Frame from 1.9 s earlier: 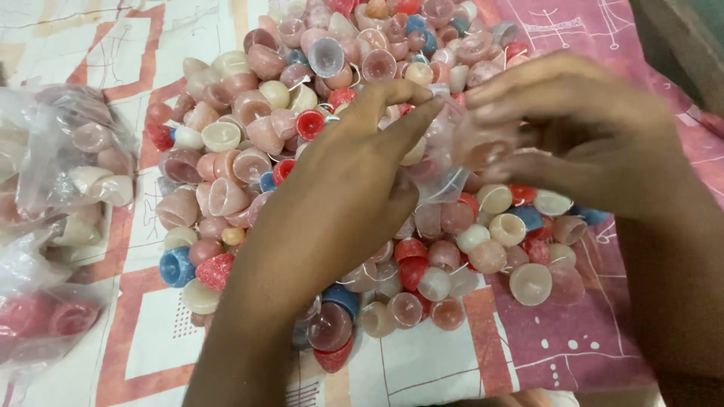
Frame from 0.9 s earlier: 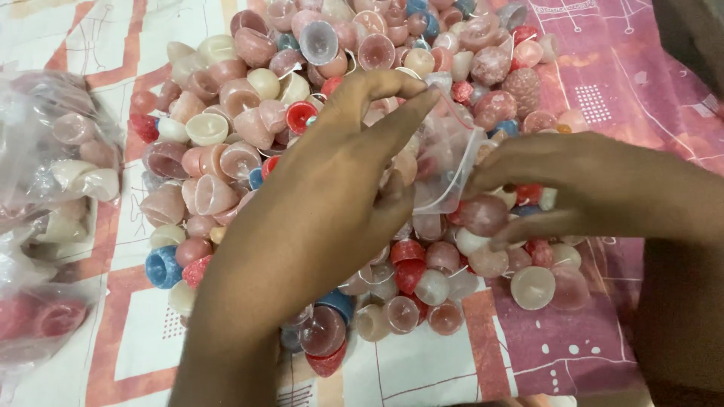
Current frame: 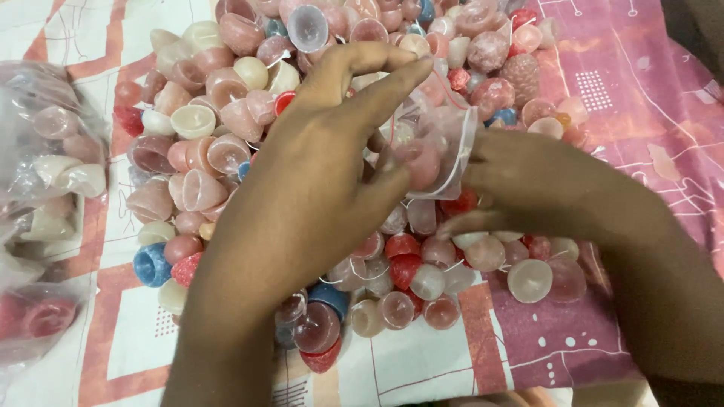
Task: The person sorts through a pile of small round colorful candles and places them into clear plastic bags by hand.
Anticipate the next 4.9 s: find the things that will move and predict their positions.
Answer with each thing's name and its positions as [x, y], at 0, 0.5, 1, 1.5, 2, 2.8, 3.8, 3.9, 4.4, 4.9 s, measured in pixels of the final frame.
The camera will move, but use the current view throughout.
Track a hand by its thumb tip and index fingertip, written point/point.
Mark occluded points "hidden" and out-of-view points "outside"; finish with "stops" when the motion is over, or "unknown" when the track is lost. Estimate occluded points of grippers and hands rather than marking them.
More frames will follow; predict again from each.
small clear zip bag of candles: [430, 145] [426, 142] [441, 142] [456, 166] [453, 146] [470, 162] [464, 181] [463, 181] [465, 200] [463, 195]
left hand: [411, 168]/[429, 62] [403, 176]/[428, 72] [386, 169]/[391, 159] [419, 168]/[404, 110] [414, 126]/[398, 119] [415, 162]/[436, 149] [436, 193]/[429, 173] [433, 193]/[426, 178] [411, 205]/[432, 184] [429, 200]/[437, 183]
right hand: [455, 229]/[443, 178] [492, 246]/[476, 159] [495, 166]/[520, 121] [524, 145]/[527, 116] [502, 112]/[520, 83] [518, 168]/[503, 131] [519, 176]/[507, 158] [521, 180]/[510, 161] [503, 186]/[493, 170] [505, 179]/[497, 168]

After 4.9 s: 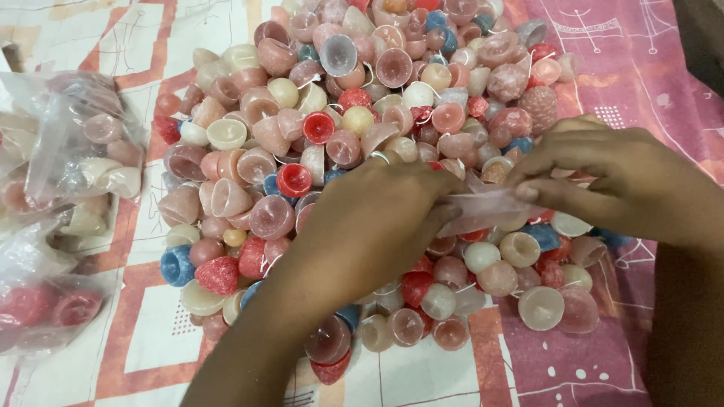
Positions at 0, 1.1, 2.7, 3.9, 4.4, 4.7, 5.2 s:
small clear zip bag of candles: [481, 209] [478, 200] [31, 210] hidden hidden hidden hidden
left hand: [447, 211]/[455, 196] [441, 222]/[443, 188] outside [422, 378]/[419, 374] outside outside [722, 404]/outside
right hand: [524, 196]/[516, 184] [513, 215]/[509, 182] unknown

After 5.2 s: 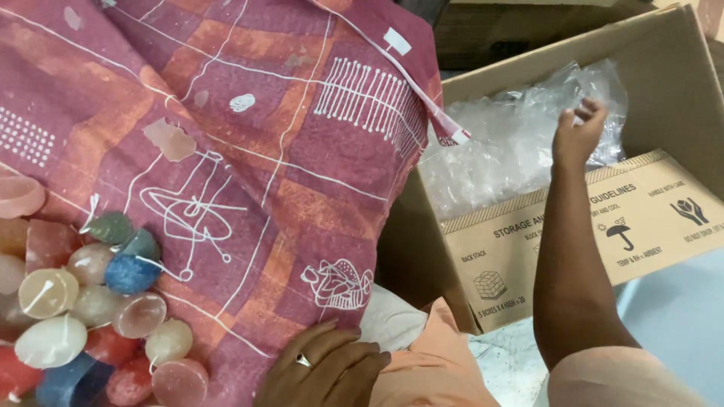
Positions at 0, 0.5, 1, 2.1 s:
empty clear zip bag: hidden [553, 158] [544, 230] outside
left hand: [368, 369]/[378, 356] [367, 373]/[371, 360] outside outside
right hand: [559, 114]/[582, 101] [548, 162]/[554, 148] [571, 163]/[481, 156] outside

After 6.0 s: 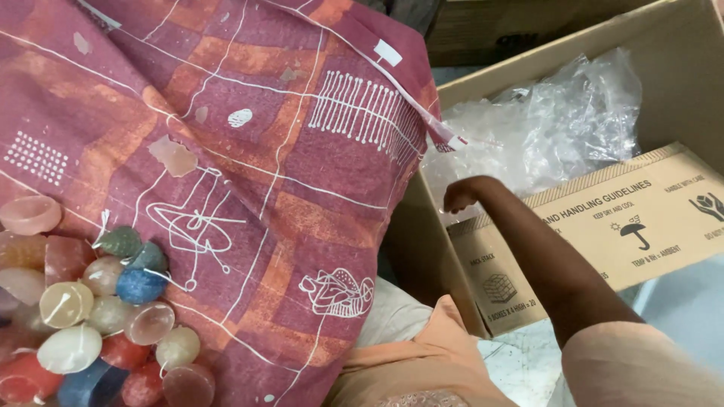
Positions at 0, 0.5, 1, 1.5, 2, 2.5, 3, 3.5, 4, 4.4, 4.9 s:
clear zip bag: hidden hidden [604, 113] outside outside outside outside hidden hidden hidden hidden
right hand: [450, 209]/[450, 208] [544, 138]/[574, 125] [650, 134]/[636, 117] outside unknown

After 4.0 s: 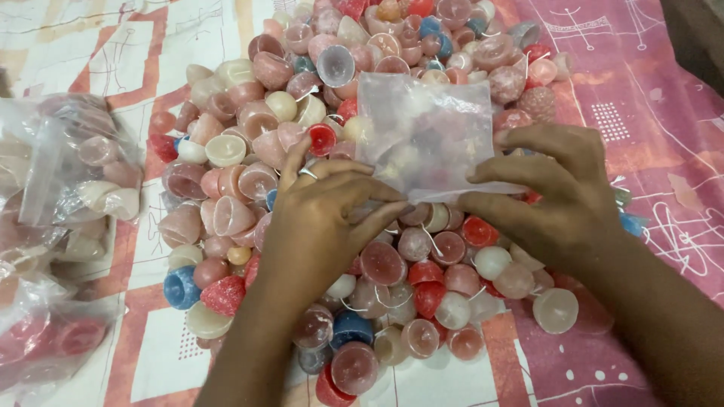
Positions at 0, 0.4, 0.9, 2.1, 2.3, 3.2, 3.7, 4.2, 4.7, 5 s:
clear zip bag: [425, 136] [433, 146] [460, 172] [438, 128] [451, 137] [452, 147] [456, 160] [464, 163] [468, 158] [471, 156]
left hand: [402, 211]/[395, 200] [391, 198]/[386, 193] [395, 202]/[394, 202] [435, 240]/[454, 204] [464, 263]/[486, 231] [479, 271]/[499, 240] [499, 280]/[512, 257] [508, 281]/[515, 256] [504, 277]/[514, 252] [474, 252]/[489, 223]
right hand: [470, 211]/[469, 204] [466, 228]/[465, 215] [467, 246]/[474, 244] [464, 242]/[452, 217] [461, 237]/[446, 207] [442, 203]/[439, 149] [435, 175]/[433, 130] [428, 179]/[426, 130] [452, 185]/[441, 139] [509, 202]/[495, 155]

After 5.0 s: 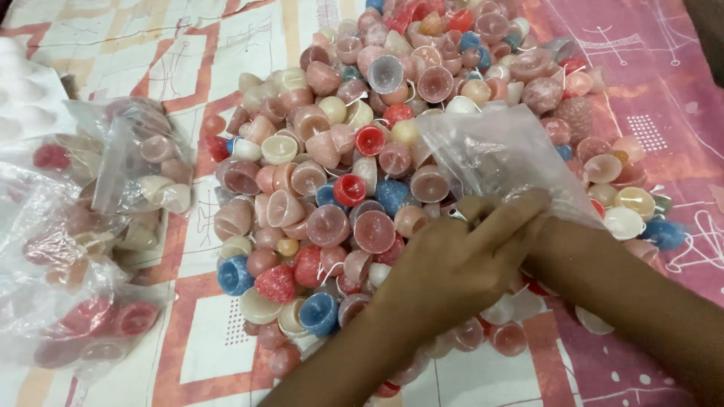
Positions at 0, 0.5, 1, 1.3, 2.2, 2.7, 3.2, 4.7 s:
clear zip bag: [507, 164] [513, 166] [491, 158] [429, 149] [427, 129] [441, 135] [435, 134] [441, 136]
pale pink cup-shaped candle: hidden hidden hidden hidden hidden [435, 201] [501, 212] hidden
left hand: [516, 251]/[532, 223] [460, 209]/[481, 167] [431, 199]/[448, 146] [372, 143]/[368, 122] [365, 152]/[399, 94] [372, 162]/[411, 101] [374, 167]/[411, 101] [386, 171]/[420, 110]
right hand: [539, 209]/[526, 164] [528, 278]/[491, 220] [508, 223]/[496, 209] [491, 258]/[472, 240] [453, 202]/[446, 174] [440, 230]/[445, 185] [497, 251]/[493, 178] [521, 119]/[534, 82]

